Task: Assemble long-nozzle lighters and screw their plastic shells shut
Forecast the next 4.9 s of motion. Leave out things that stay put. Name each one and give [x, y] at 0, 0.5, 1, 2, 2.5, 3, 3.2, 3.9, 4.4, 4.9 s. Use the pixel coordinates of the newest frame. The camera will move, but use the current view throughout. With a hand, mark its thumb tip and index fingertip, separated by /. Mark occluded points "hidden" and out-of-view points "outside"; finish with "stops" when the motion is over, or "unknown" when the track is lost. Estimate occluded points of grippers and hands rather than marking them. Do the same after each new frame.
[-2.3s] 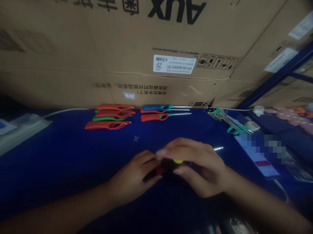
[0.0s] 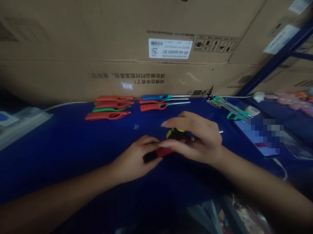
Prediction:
black and yellow screwdriver: [175, 134] [176, 142] [170, 141] [171, 139] [170, 131] [170, 137] [168, 138] [164, 139] [171, 137] [187, 125]
right hand: [165, 145]/[161, 129] [171, 145]/[163, 134] [178, 150]/[155, 137] [169, 148]/[158, 130] [174, 138]/[154, 122] [168, 148]/[154, 132] [174, 142]/[152, 133] [169, 139]/[155, 135] [168, 149]/[158, 138] [168, 133]/[167, 122]

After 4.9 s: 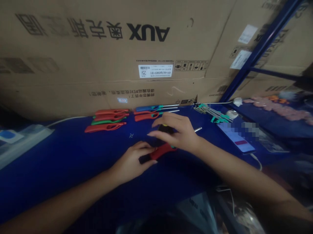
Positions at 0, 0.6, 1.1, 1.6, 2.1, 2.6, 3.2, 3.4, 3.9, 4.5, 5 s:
red long-nozzle lighter: [161, 151] [163, 150] [167, 145] [155, 123] [148, 115] [149, 114] [151, 115] [151, 114] [148, 113] stops
black and yellow screwdriver: [166, 129] [175, 120] [199, 106] [193, 112] [192, 112] [191, 112] hidden hidden hidden [194, 118] [194, 118]
red lighter shell half: [111, 116] [111, 116] [111, 116] [111, 116] [111, 116] [111, 116] [111, 116] [111, 116] [106, 115] [101, 113] [170, 141]
left hand: [156, 160]/[159, 151] [154, 160]/[159, 153] [159, 153]/[160, 146] [148, 125]/[149, 123] [143, 117]/[144, 113] [145, 114]/[145, 110] [148, 117]/[148, 112] [148, 117]/[148, 111] [137, 112]/[132, 108] [135, 120]/[131, 122] [165, 149]/[167, 143]
right hand: [152, 136]/[152, 129] [160, 126]/[166, 121] [193, 108]/[195, 108] [191, 116]/[193, 116] [189, 115]/[191, 114] [189, 115]/[191, 114] [177, 119]/[174, 116] [177, 119]/[173, 114] [177, 119]/[173, 113] [171, 123]/[165, 112] [174, 144]/[168, 141]

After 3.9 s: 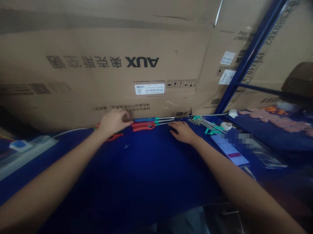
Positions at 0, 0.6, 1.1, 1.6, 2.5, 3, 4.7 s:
red lighter shell half: [105, 127] [100, 125] [159, 152] [152, 146] [150, 146] [152, 143] [144, 151]
red lighter shell half: hidden hidden [160, 154] [153, 149] [153, 150] [154, 148] [155, 157]
left hand: [134, 124]/[130, 121] [131, 132]/[128, 133] [157, 160]/[160, 154] [146, 153]/[150, 144] [146, 153]/[148, 145] [145, 153]/[147, 144] [141, 156]/[148, 152]
right hand: [172, 130]/[168, 125] [164, 134]/[158, 124] [166, 155]/[160, 152] [164, 153]/[167, 149] [164, 150]/[160, 142] [168, 137]/[167, 140] unknown

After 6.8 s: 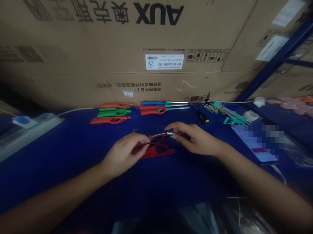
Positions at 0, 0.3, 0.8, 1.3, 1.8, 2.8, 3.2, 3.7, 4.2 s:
metal nozzle tube with wire: [172, 133] [173, 134] [177, 139] [182, 147] [178, 149] [203, 144] stops
left hand: [146, 145]/[147, 142] [147, 145]/[149, 140] [149, 149]/[155, 144] [152, 149]/[155, 147] [151, 149]/[154, 148] [151, 150]/[153, 150] [150, 150]/[152, 150] [151, 151]/[155, 149] [149, 153]/[154, 152]
right hand: [174, 137]/[166, 131] [174, 138]/[168, 134] [175, 142]/[172, 143] [178, 152]/[174, 151] [178, 152]/[175, 155] [165, 150]/[163, 151] [167, 147]/[167, 150] [167, 152]/[166, 153] [166, 158]/[167, 156]

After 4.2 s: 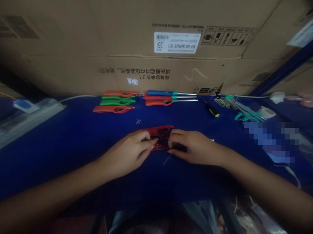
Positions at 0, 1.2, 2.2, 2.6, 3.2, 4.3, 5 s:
metal nozzle tube with wire: [212, 140] [212, 143] [206, 133] [207, 132] hidden [197, 141] [197, 141]
left hand: [154, 146]/[159, 145] [156, 151]/[165, 144] [152, 151]/[164, 148] [151, 152]/[164, 149] [151, 150]/[163, 149] [145, 151]/[165, 151] [147, 151]/[165, 151]
right hand: [171, 151]/[172, 150] [169, 143]/[172, 146] [175, 149]/[171, 147] [176, 148]/[173, 147] [175, 146]/[173, 147] [223, 108]/[224, 102] [224, 107]/[221, 107]

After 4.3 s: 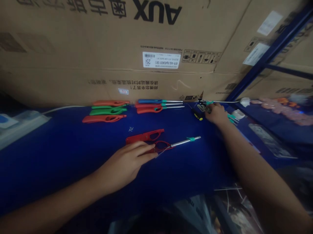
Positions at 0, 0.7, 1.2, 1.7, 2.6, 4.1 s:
small teal plastic trigger: hidden hidden hidden [209, 114] [170, 132] [168, 131]
left hand: [139, 157]/[158, 155] [141, 156]/[158, 155] [142, 156]/[158, 155] [142, 156]/[156, 155] [146, 154]/[157, 150] [149, 154]/[156, 147]
right hand: [206, 112]/[206, 108] [206, 112]/[204, 111] [207, 114]/[215, 109] [207, 111]/[207, 110] [169, 129]/[171, 129] [173, 133]/[173, 134]

